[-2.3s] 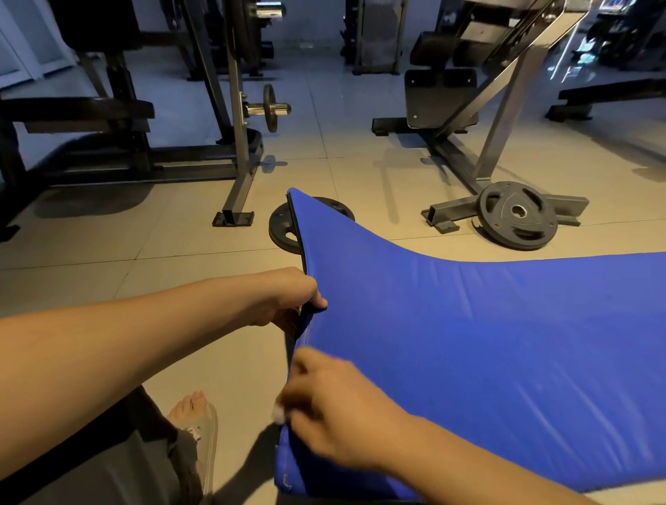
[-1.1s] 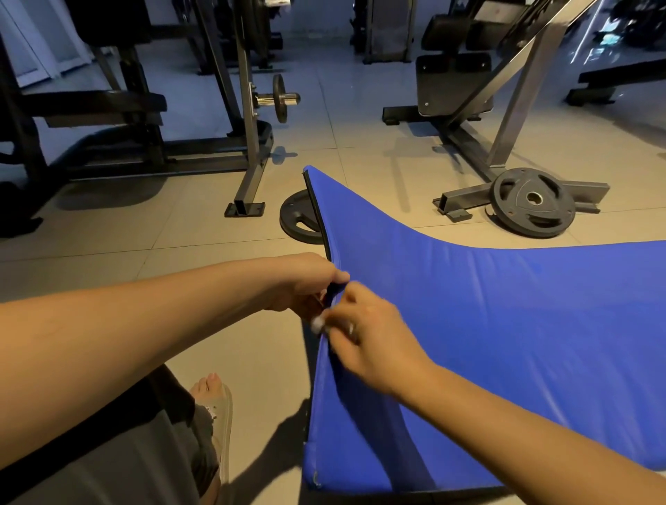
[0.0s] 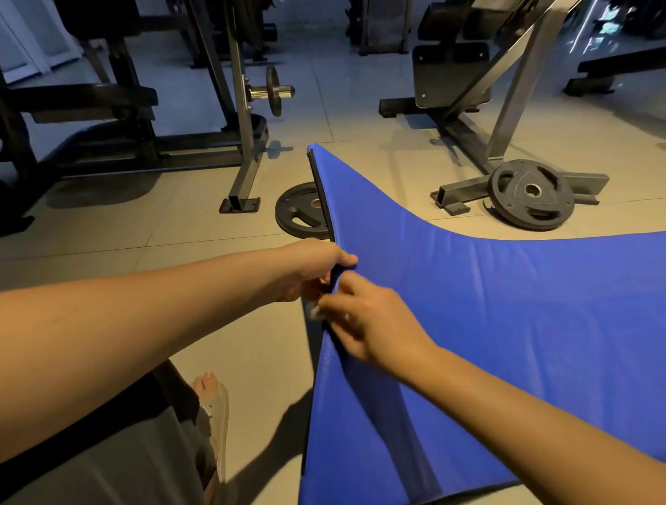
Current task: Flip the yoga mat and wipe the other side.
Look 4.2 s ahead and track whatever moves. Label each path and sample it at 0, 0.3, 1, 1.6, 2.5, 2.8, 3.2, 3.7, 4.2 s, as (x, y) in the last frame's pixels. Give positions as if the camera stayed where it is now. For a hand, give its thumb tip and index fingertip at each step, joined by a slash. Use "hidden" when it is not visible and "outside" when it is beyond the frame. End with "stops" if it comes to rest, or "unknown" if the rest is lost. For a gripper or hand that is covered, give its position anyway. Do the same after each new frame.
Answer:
blue padded yoga mat: (499, 333) (493, 328) (497, 319) (492, 322) (469, 333) (469, 335) (468, 333) (468, 338) (464, 340)
crumpled white wipe: (315, 312) (311, 332) (347, 258) (380, 285) (340, 254) (374, 270) (341, 269) (334, 279) (337, 283)
left hand: (353, 262)/(352, 275) (348, 257)/(347, 270) (347, 254)/(355, 260) (333, 237)/(332, 243) (329, 244)/(324, 250) (328, 241)/(324, 245) (332, 238)/(326, 243) stops
right hand: (326, 323)/(314, 311) (319, 340)/(302, 335) (350, 258)/(351, 258) (378, 279)/(383, 287) (344, 247)/(341, 263) (375, 260)/(374, 287) (341, 264)/(343, 275) (336, 270)/(336, 290) (339, 276)/(340, 296)

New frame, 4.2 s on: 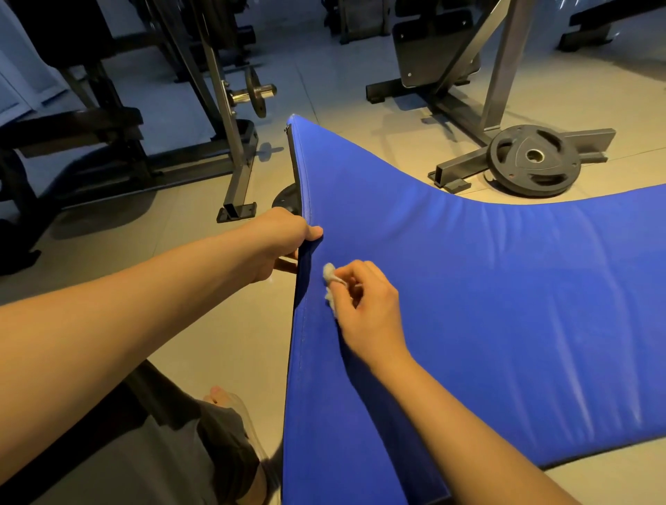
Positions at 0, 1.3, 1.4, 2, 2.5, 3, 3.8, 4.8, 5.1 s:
blue padded yoga mat: (473, 323) (474, 324) (477, 326) (478, 326) (483, 323) (473, 324) (478, 308) (472, 299) (464, 301)
crumpled white wipe: (330, 279) (377, 310) (360, 306) (349, 298) (373, 303) (343, 282) (330, 365) (372, 309) (366, 326)
left hand: (321, 228)/(314, 236) (324, 249)/(315, 244) (331, 256)/(319, 241) (334, 247)/(325, 220) (327, 246)/(321, 222) (329, 241)/(324, 223) (320, 218)/(315, 200) (321, 239)/(315, 232) (312, 226)/(306, 217)
right hand: (331, 272)/(335, 292) (380, 301)/(382, 320) (367, 293)/(368, 314) (356, 286)/(358, 307) (381, 285)/(387, 300) (342, 278)/(343, 279) (344, 364)/(354, 369) (381, 303)/(384, 313) (376, 336)/(381, 340)

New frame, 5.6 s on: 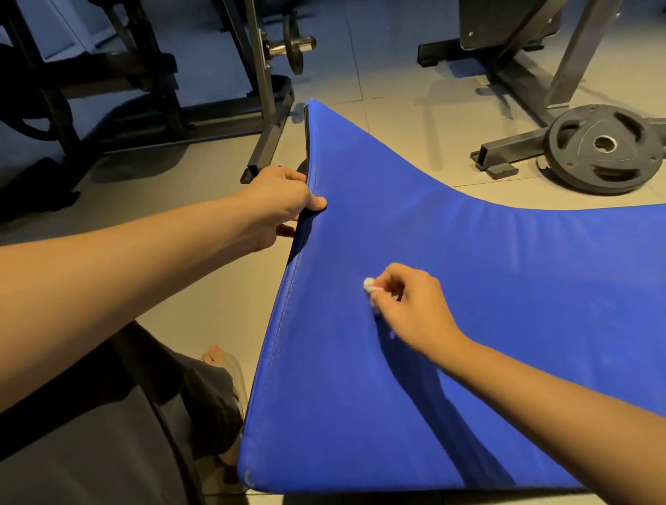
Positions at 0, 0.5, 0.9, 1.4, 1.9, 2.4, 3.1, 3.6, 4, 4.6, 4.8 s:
blue padded yoga mat: (489, 307) (482, 315) (486, 316) (493, 315) (473, 318) (474, 315) (460, 315) (457, 318) (468, 312) (474, 310) (475, 309)
crumpled white wipe: (371, 287) (348, 307) (343, 285) (333, 308) (314, 289) (310, 296) (294, 354) (293, 358) (339, 313) (350, 311) (360, 295)
left hand: (324, 200)/(318, 190) (322, 193)/(320, 186) (328, 190)/(325, 184) (346, 220)/(346, 182) (326, 206)/(318, 186) (326, 197)/(325, 182) (314, 200)/(318, 182) (308, 203)/(311, 184) (315, 206)/(319, 187) stops
right hand: (373, 286)/(379, 298) (353, 306)/(358, 318) (345, 278)/(352, 297) (343, 273)/(337, 279) (310, 296)/(306, 279) (316, 297)/(307, 296) (311, 353)/(297, 356) (313, 373)/(296, 369) (356, 312)/(345, 310) (358, 304)/(360, 313) (363, 287)/(367, 294)

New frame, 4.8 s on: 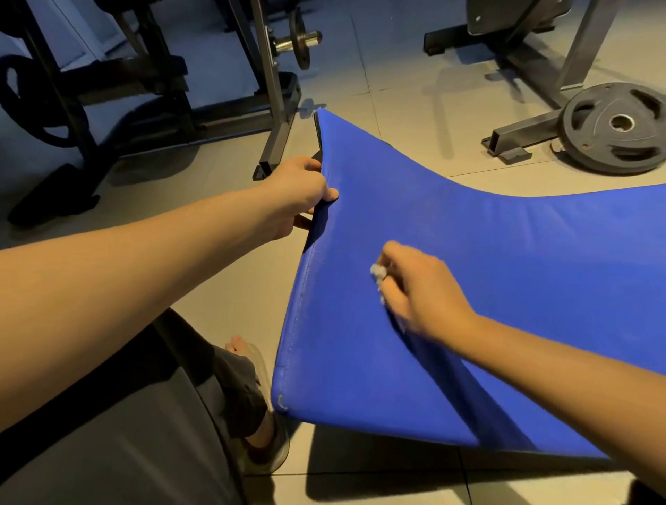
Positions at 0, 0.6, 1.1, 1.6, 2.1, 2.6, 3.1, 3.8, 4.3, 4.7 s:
blue padded yoga mat: (494, 286) (511, 284) (504, 285) (487, 298) (490, 316) (490, 308) (507, 291) (619, 282) (638, 284) (629, 237)
crumpled white wipe: (380, 276) (400, 274) (391, 302) (333, 374) (312, 410) (315, 328) (344, 289) (403, 211) (383, 231) (376, 168)
left hand: (333, 192)/(334, 173) (332, 191)/(334, 177) (334, 189)/(337, 176) (329, 189)/(331, 176) (341, 188)/(342, 174) (343, 188)/(347, 176) (346, 230)/(350, 204) (367, 236)/(372, 162) (376, 240)/(395, 158) (378, 239)/(389, 167)
right hand: (383, 269)/(387, 274) (399, 253)/(397, 261) (394, 313)/(401, 319) (344, 377)/(339, 379) (319, 420)/(312, 416) (325, 335)/(319, 328) (353, 292)/(344, 292) (407, 185)/(398, 182) (377, 226)/(370, 219) (382, 150)/(380, 153)

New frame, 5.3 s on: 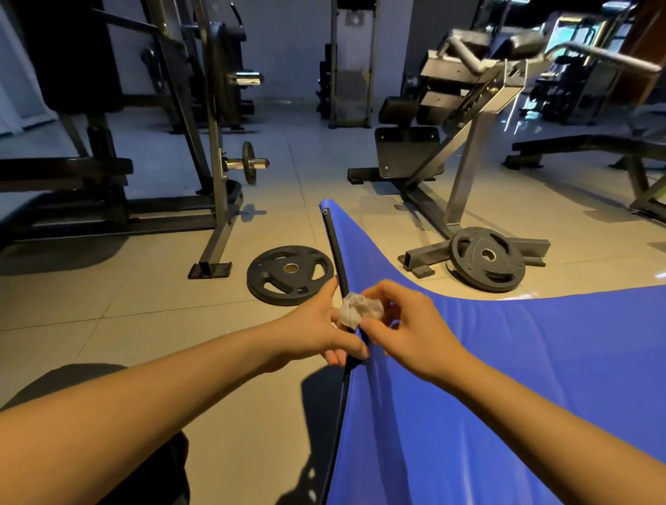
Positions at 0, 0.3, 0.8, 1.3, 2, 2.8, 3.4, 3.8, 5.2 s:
blue padded yoga mat: (520, 359) (554, 376) (509, 311) (504, 298) (469, 302) (480, 298) (471, 304) (461, 312) (456, 321)
crumpled white wipe: (358, 309) (399, 298) (369, 236) (368, 214) (340, 259) (360, 200) (384, 251) (349, 217) (377, 252)
left hand: (366, 355)/(358, 279) (390, 319)/(392, 301) (361, 234)/(364, 236) (360, 198)/(366, 195) (345, 182)/(362, 203) (359, 237)/(358, 208) (346, 235)/(351, 205) (343, 234)/(348, 204) (346, 219)/(349, 199)
right hand: (361, 314)/(360, 304) (380, 298)/(384, 297) (369, 235)/(369, 234) (370, 213)/(371, 215) (346, 260)/(348, 262) (360, 194)/(364, 208) (383, 240)/(387, 257) (352, 211)/(350, 214) (377, 250)/(377, 255)

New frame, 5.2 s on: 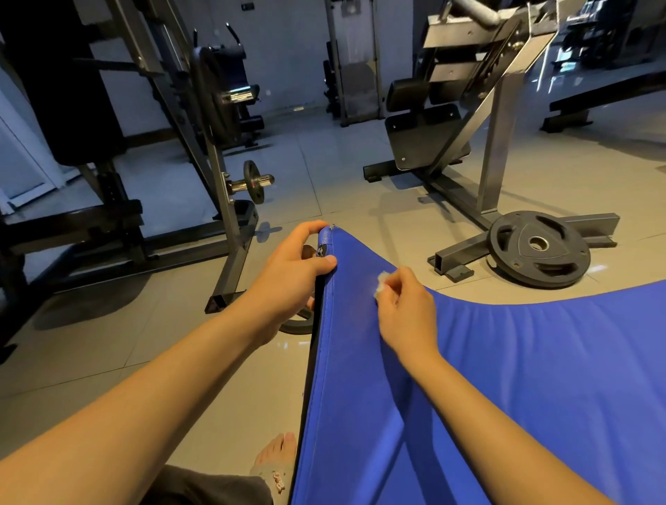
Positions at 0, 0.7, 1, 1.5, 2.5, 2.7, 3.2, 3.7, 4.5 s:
blue padded yoga mat: (505, 390) (496, 395) (489, 397) (491, 403) (483, 407) (483, 412) (482, 423) (476, 430) (476, 439)
crumpled white wipe: (383, 284) (344, 268) (357, 287) (315, 298) (369, 324) (311, 311) (288, 339) (310, 342) (352, 369)
left hand: (329, 255)/(332, 226) (331, 247)/(328, 224) (318, 251)/(319, 225) (319, 255)/(321, 225) (313, 256)/(315, 231) (314, 252)/(315, 227) (318, 255)/(318, 228) (317, 250)/(318, 225) (315, 252)/(313, 228)
right hand: (383, 282)/(383, 290) (342, 275)/(341, 285) (359, 288)/(359, 299) (314, 302)/(316, 305) (371, 322)/(372, 332) (315, 317)/(315, 320) (304, 338)/(301, 344) (316, 341)/(318, 349) (353, 373)/(353, 380)

